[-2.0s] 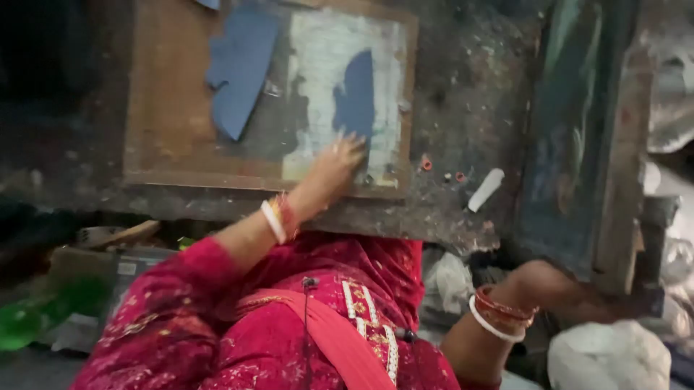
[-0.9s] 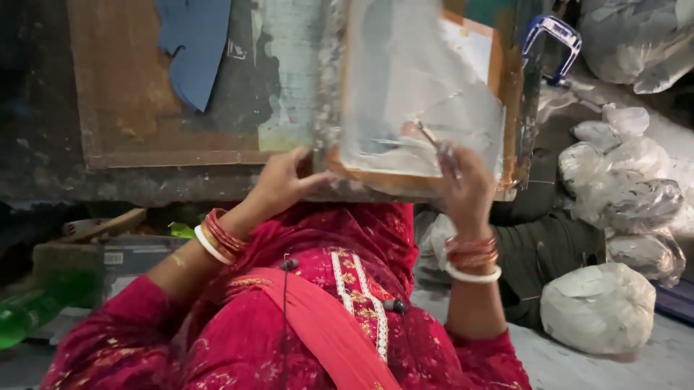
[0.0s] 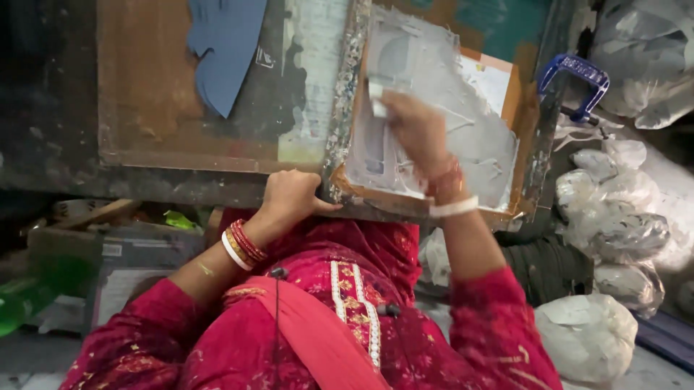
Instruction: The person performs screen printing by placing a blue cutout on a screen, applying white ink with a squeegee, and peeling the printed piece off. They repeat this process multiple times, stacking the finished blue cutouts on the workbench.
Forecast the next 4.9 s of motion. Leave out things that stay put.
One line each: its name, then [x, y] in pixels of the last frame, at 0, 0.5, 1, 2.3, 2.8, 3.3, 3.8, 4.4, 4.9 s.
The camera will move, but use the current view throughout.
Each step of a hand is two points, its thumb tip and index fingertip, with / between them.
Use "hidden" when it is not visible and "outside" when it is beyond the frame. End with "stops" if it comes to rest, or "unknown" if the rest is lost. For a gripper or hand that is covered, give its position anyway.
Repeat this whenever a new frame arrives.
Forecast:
wooden screen printing frame: [447, 97] [467, 106] [604, 106] [610, 130] [508, 107] [451, 93] [448, 100] [571, 104] [610, 79]
small white squeegee: [377, 97] [443, 161] hidden hidden [483, 185] [408, 41] [399, 183] hidden hidden
blue cutout: [227, 46] [227, 46] [227, 46] [396, 81] [385, 90] hidden hidden [386, 102] outside
left hand: [340, 209]/[306, 195] [371, 218]/[354, 202] [373, 80]/[373, 72] [373, 158]/[392, 137] [370, 208]/[376, 199] [340, 209]/[311, 195] [341, 206]/[310, 192] [358, 84]/[345, 73] outside
right hand: [393, 116]/[380, 96] [450, 195]/[457, 182] [610, 275]/[658, 260] [638, 261]/[643, 254] [485, 199]/[506, 198] [408, 61]/[397, 40] [410, 201]/[395, 180] [595, 235]/[613, 226] [629, 243]/[617, 248]

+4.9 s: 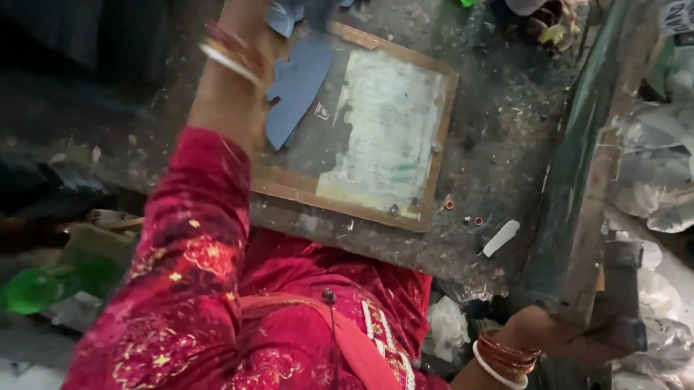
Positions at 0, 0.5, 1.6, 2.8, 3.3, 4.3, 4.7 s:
wooden screen printing frame: [586, 163] [578, 178] [534, 179] [459, 163] [585, 193] [578, 183] [585, 188]
blue cutout: [296, 89] [291, 87] [406, 158] hidden [411, 167] [266, 16] hidden
left hand: [326, 64]/[328, 58] [278, 144]/[274, 142] [372, 233]/[384, 226] [358, 254]/[345, 238] [389, 149]/[389, 141] [301, 132]/[287, 121] [309, 184]/[311, 184]
right hand: [612, 307]/[604, 313] [601, 309]/[604, 312] [566, 296]/[554, 294] [426, 256]/[429, 239] [594, 340]/[620, 327] [597, 325]/[611, 331] [599, 342]/[648, 351]

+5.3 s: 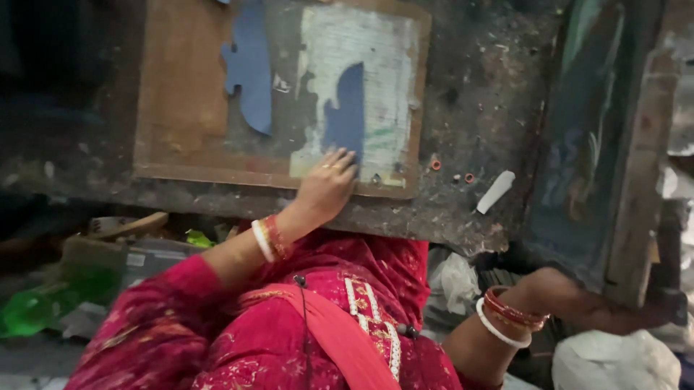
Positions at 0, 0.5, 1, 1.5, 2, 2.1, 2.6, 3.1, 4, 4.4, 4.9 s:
wooden screen printing frame: [596, 146] [606, 163] [511, 137] [454, 129] [452, 131] [452, 128] [578, 153] [583, 133] [585, 164] [587, 172] [460, 134]
small white squeegee: hidden hidden [503, 199] [401, 69] [394, 210] [409, 203] hidden hidden hidden hidden [454, 190]
blue cutout: [346, 117] [399, 107] [396, 116] hidden hidden hidden [397, 127] hidden hidden hidden hidden
blue cutout: [249, 69] [249, 69] [249, 69] [249, 69] [249, 69] [249, 69] [249, 69] [249, 69] [407, 72] [410, 111] hidden
left hand: [353, 181]/[354, 166] [385, 174]/[396, 156] [389, 227]/[396, 217] [347, 230]/[325, 218] [347, 224]/[321, 211] [348, 222]/[325, 212] [373, 112]/[367, 96] [289, 28]/[269, 19] [398, 134]/[406, 123] [392, 176]/[406, 161] [358, 215]/[345, 203]
right hand: [607, 303]/[663, 315] [619, 305]/[675, 299] [507, 214]/[521, 206] [406, 78]/[404, 63] [398, 226]/[388, 211] [413, 224]/[408, 208] [604, 269]/[621, 268] [620, 269]/[620, 269] [616, 278]/[636, 275] [605, 273]/[631, 268] [458, 206]/[459, 189]

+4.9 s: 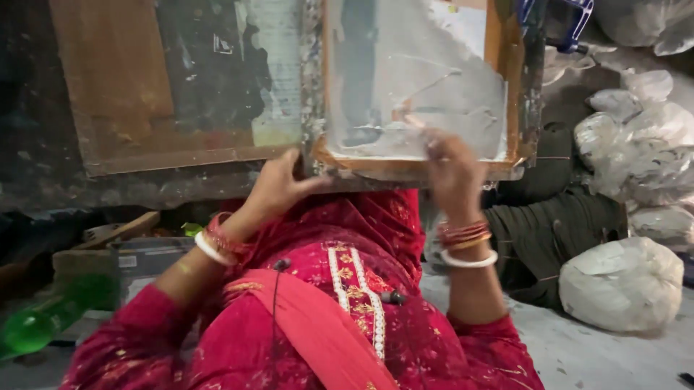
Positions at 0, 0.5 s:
small white squeegee: [425, 132] [360, 65]
left hand: [328, 178]/[314, 167] [324, 183]/[293, 176]
right hand: [432, 149]/[430, 130] [368, 63]/[373, 56]

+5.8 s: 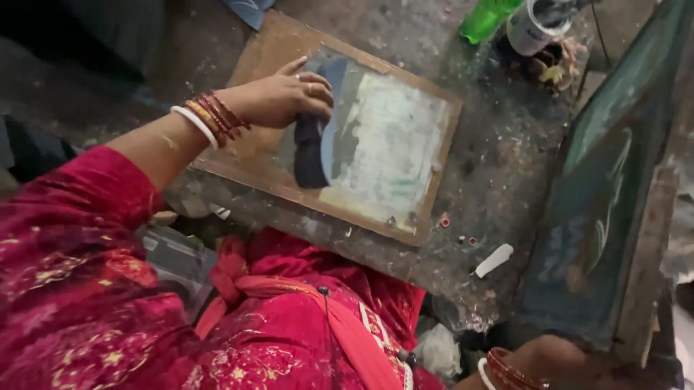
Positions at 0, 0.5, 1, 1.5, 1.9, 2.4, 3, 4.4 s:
wooden screen printing frame: [607, 206] [600, 220] [596, 233] [619, 252] [618, 265] [617, 269] [475, 197] [589, 255]
stack of blue cutouts: [318, 125] [298, 130] stops
blue cutout: hidden hidden [349, 148] [372, 124] [422, 131] [421, 173] hidden [424, 196]
left hand: [299, 116]/[326, 116] [290, 118]/[289, 89] [352, 222]/[359, 201] [356, 178]/[355, 176] [404, 183]/[414, 175] [401, 226]/[413, 219] [364, 265]/[345, 250] [410, 175]/[410, 168]
right hand: [630, 361]/[675, 361] [611, 376]/[665, 389] outside outside [632, 375]/[682, 377] [635, 361]/[668, 346] [432, 220]/[430, 202] [612, 370]/[631, 365]

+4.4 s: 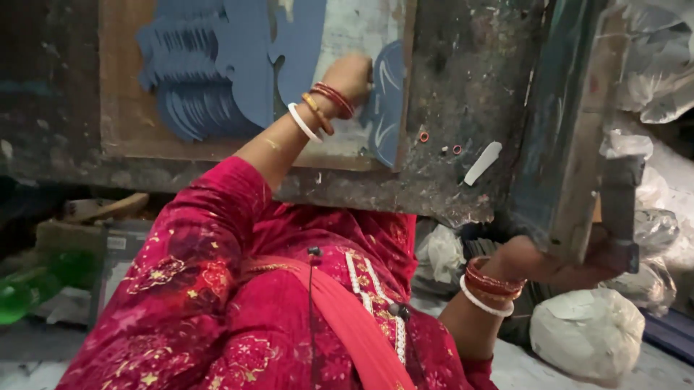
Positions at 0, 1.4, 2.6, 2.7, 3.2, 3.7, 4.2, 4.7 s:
wooden screen printing frame: [566, 125] [545, 115] [446, 100] [468, 102] [579, 110] [573, 107] [573, 125] [572, 125]
small white squeegee: hidden hidden [420, 163] [455, 181] hidden hidden hidden hidden
blue cutout: [298, 46] [376, 79] [380, 91] [380, 92] [374, 69] hidden hidden hidden
blue cutout: hidden [256, 57] [256, 57] [256, 57] [256, 57] [246, 48] [362, 26] [288, 21]
left hand: [363, 83]/[362, 74] [368, 170]/[375, 163] [352, 215]/[348, 197] [378, 229]/[395, 196] [356, 29]/[351, 21] [268, 133]/[256, 115] [375, 100]/[379, 89] [299, 82]/[305, 73]
right hand: [593, 241]/[613, 231] [547, 223]/[579, 211] [430, 193]/[426, 177] [492, 224]/[486, 202] [586, 271]/[627, 255] [575, 267]/[622, 268] [589, 253]/[622, 240] [589, 247]/[613, 233]

